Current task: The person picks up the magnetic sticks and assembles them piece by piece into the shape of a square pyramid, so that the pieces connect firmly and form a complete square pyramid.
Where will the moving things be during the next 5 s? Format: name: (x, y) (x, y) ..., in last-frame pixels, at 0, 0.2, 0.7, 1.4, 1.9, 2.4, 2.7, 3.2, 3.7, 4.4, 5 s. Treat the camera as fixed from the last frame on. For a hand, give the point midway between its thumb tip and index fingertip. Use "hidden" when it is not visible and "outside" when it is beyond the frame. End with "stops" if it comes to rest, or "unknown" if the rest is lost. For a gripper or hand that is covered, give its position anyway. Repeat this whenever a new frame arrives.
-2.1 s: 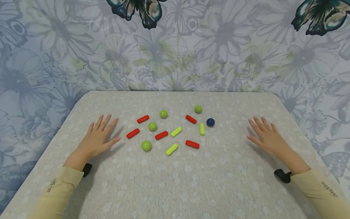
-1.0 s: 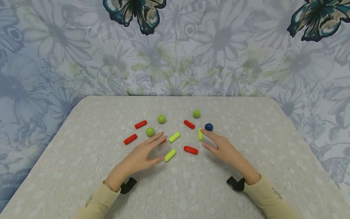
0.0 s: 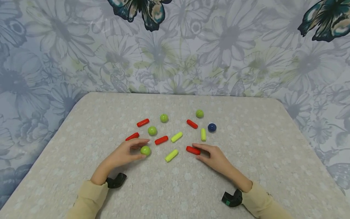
red magnetic stick: (193, 150) (193, 150) (193, 151) (188, 163) (186, 165) stops
green magnetic ball: (200, 114) (200, 114) (200, 114) (200, 114) (200, 114) (200, 114) (200, 114) (200, 114) (200, 113) (206, 109) (200, 153)
left hand: (143, 149) (144, 150) (144, 150) (145, 147) (171, 165) (178, 165) stops
right hand: (189, 152) (190, 151) (190, 152) (186, 163) (185, 165) (184, 166) (188, 157) (204, 109) (195, 112) (202, 109) (195, 153)

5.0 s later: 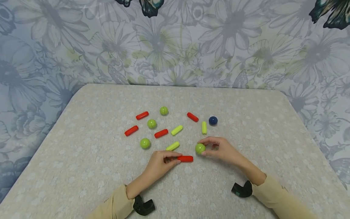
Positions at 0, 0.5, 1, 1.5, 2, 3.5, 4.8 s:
red magnetic stick: (185, 159) (185, 158) (185, 157) (185, 156) (186, 155) (189, 156) (205, 146)
green magnetic ball: (200, 148) (198, 156) (198, 156) (198, 155) (199, 154) (202, 155) (205, 159)
green magnetic ball: (145, 144) (145, 144) (145, 144) (145, 144) (147, 145) (176, 157) (203, 135)
left hand: (177, 159) (176, 158) (176, 157) (164, 148) (144, 146) (173, 156) (155, 138)
right hand: (196, 148) (194, 155) (193, 156) (193, 155) (193, 154) (197, 154) (201, 158)

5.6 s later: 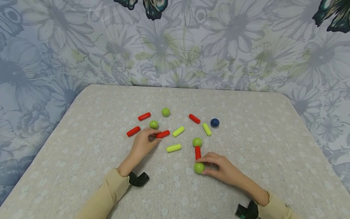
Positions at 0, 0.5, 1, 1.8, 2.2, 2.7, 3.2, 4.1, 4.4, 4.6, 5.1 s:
red magnetic stick: (163, 134) (170, 135) (183, 139) (184, 141) (185, 141) (185, 141) (185, 141) (185, 141) (185, 141) (185, 141) (188, 142)
green magnetic ball: (154, 125) (154, 125) (154, 125) (154, 125) (154, 125) (154, 125) (154, 126) (169, 137) (172, 140) (173, 140) (176, 140)
left hand: (157, 136) (163, 136) (176, 140) (177, 141) (176, 141) (160, 128) (152, 125) (167, 137) (169, 139) stops
right hand: (195, 167) (195, 168) (195, 168) (190, 140) (190, 141) (191, 141) stops

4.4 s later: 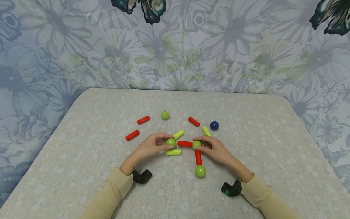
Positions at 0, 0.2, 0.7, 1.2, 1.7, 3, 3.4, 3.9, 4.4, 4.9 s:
red magnetic stick: (199, 158) (199, 158) (201, 158) (206, 162) (192, 165) (185, 167) stops
red magnetic stick: (185, 144) (185, 144) (188, 145) (199, 144) (198, 148) (196, 153) stops
red magnetic stick: (132, 135) (132, 135) (132, 135) (132, 135) (132, 135) (132, 135) (132, 135) (132, 135) (144, 136) (178, 141)
green magnetic ball: (200, 172) (200, 172) (203, 172) (203, 175) (181, 171) (171, 165) stops
green magnetic ball: (197, 145) (197, 146) (200, 146) (210, 150) (204, 159) (198, 166) stops
green magnetic ball: (171, 143) (173, 144) (176, 144) (188, 139) (193, 137) (195, 140) stops
left hand: (169, 143) (170, 143) (171, 144) (170, 141) (180, 169) (170, 166) (167, 159) (132, 131) (140, 138) (174, 142)
right hand: (191, 144) (191, 144) (193, 145) (203, 149) (197, 160) (190, 139) stops

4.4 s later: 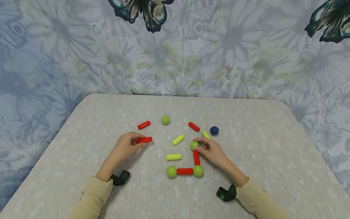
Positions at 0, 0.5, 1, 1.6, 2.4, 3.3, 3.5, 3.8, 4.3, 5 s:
red magnetic stick: (145, 141) (178, 145) (181, 145) stops
green magnetic ball: (166, 120) (166, 120) (166, 120) (166, 120) (166, 120) (166, 120) (165, 122) (165, 131) (168, 144) (171, 146)
left hand: (141, 142) (174, 147) (177, 147) (178, 146) (166, 137) (164, 119) (163, 120) (163, 130) (165, 144) (168, 146)

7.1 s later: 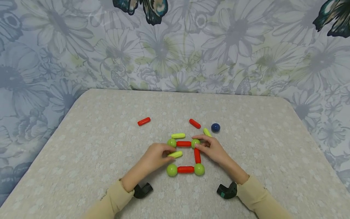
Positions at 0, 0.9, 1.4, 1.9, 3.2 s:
left hand: (172, 156) (165, 152) (166, 153) (164, 145) (169, 147)

